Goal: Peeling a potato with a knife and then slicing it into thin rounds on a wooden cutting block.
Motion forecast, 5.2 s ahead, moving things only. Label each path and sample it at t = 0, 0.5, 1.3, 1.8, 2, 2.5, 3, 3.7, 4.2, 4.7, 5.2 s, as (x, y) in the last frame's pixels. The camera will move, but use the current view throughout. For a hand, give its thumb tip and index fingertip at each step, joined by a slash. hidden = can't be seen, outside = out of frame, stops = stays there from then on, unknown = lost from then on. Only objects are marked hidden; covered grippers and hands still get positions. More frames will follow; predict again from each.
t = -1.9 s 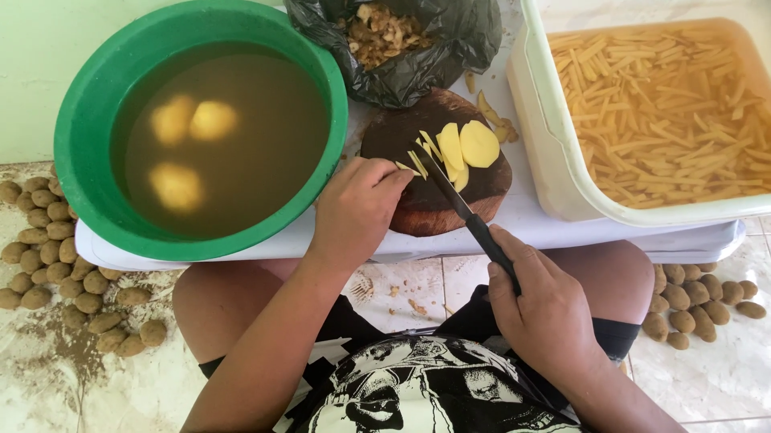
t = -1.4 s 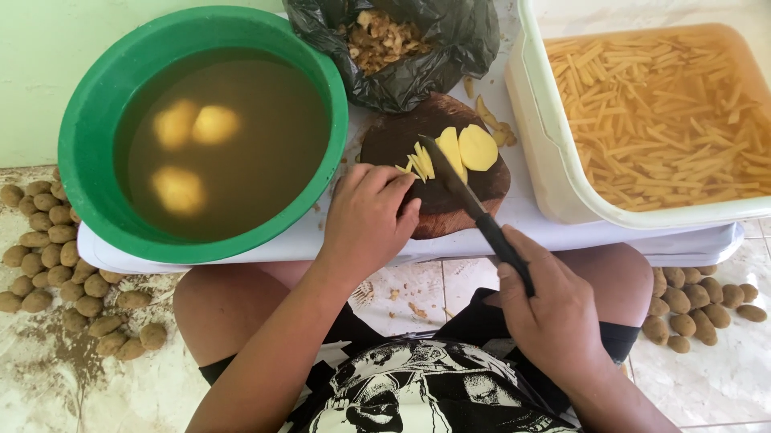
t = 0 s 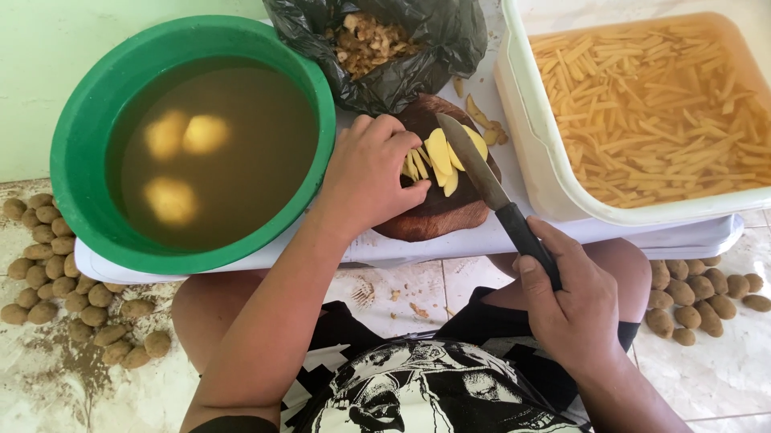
black-handled kitchen knife: (499, 201) (500, 203) (434, 209) (433, 213) (430, 213) (432, 211) (435, 212) (424, 217) (430, 216) (436, 213) (449, 207)
left hand: (420, 184)/(416, 143) (419, 178)/(417, 147) (400, 192)/(390, 167) (393, 194)/(387, 178) (392, 194)/(388, 179) (390, 194)/(385, 169) (392, 195)/(385, 170) (385, 191)/(383, 178) (385, 191)/(385, 175) (386, 190)/(385, 182) (387, 189)/(398, 169)
right hand: (528, 265)/(537, 224) (528, 266)/(537, 225) (463, 251)/(454, 219) (461, 262)/(456, 225) (461, 262)/(455, 225) (463, 261)/(457, 224) (463, 263)/(462, 226) (455, 265)/(450, 231) (457, 266)/(459, 229) (477, 264)/(461, 227) (492, 265)/(470, 227)

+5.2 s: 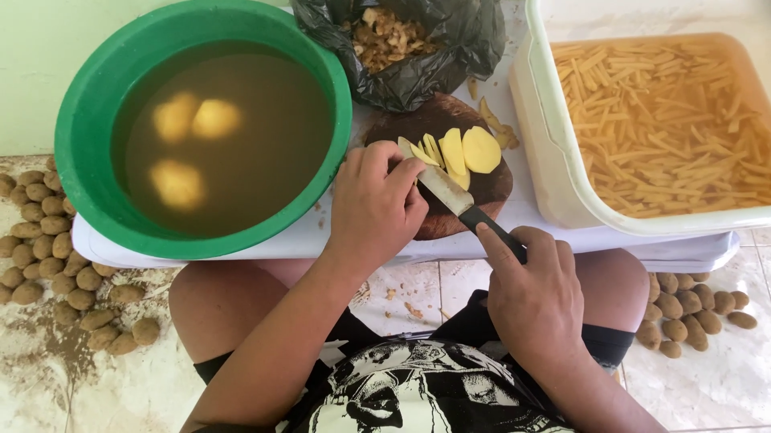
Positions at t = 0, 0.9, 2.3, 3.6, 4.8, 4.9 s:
black-handled kitchen knife: (465, 208) (529, 210) (449, 208) (444, 215) stops
left hand: (406, 186)/(421, 166) (434, 169)/(447, 152) (409, 193)/(416, 182) (412, 194)/(412, 175) (414, 200)/(410, 175) (413, 201)/(409, 175)
right hand: (505, 268)/(486, 229) (545, 273)/(557, 235) (470, 258)/(473, 220) (462, 267)/(466, 226) (468, 274)/(467, 229) (467, 276)/(467, 230)

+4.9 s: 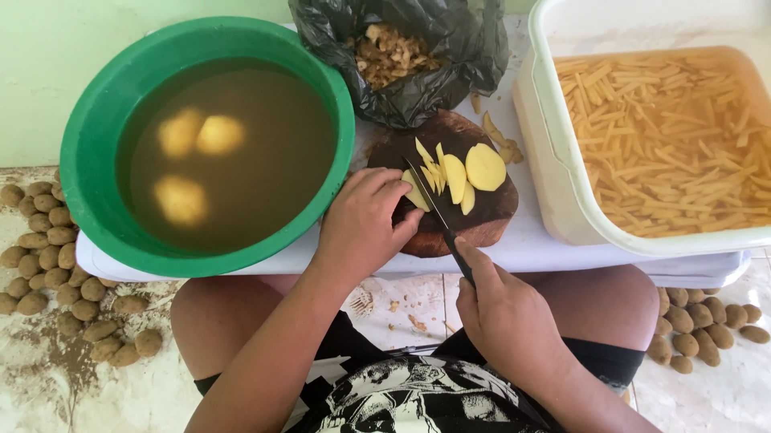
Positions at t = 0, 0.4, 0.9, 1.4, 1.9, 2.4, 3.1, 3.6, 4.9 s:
black-handled kitchen knife: (446, 229) (450, 230) (441, 232) (448, 229) (444, 231) (443, 232) (442, 236) (452, 232) (511, 213)
left hand: (413, 213)/(409, 187) (415, 214)/(408, 186) (411, 213)/(404, 187) (405, 204)/(406, 189) (405, 204)/(404, 191) (405, 203)/(404, 190) (406, 203)/(406, 186) (403, 199)/(400, 190) (411, 173)/(423, 168)
right hand: (469, 289)/(469, 243) (474, 285)/(467, 242) (469, 287)/(459, 243) (475, 280)/(470, 239) (473, 281)/(462, 240) (471, 281)/(460, 242) (469, 286)/(459, 245) (486, 284)/(471, 242) (534, 277)/(528, 232)

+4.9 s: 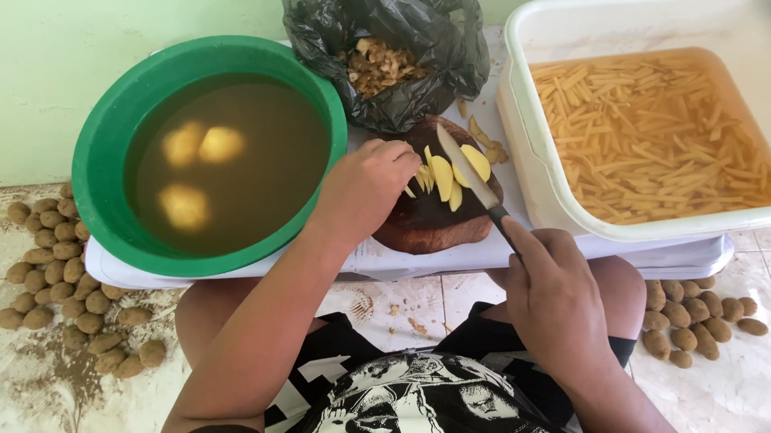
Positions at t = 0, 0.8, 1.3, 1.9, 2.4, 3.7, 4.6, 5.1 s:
black-handled kitchen knife: (493, 206) (522, 223) (525, 248) (500, 283) (502, 282) (405, 201) (432, 213) (427, 214)
oval yellow potato slice: hidden hidden hidden hidden hidden (318, 161) (397, 188) (395, 181)
left hand: (400, 173)/(410, 167) (411, 178)/(425, 157) (403, 187)/(413, 170) (443, 206)/(448, 165) (437, 202)/(452, 153) (333, 190)/(314, 134) (407, 209)/(390, 187) (397, 203)/(392, 182)
right hand: (517, 264)/(509, 222) (539, 286)/(544, 243) (537, 304)/(549, 272) (511, 316)/(518, 299) (509, 314)/(521, 296) (419, 251)/(418, 197) (451, 258)/(447, 216) (445, 263)/(440, 219)

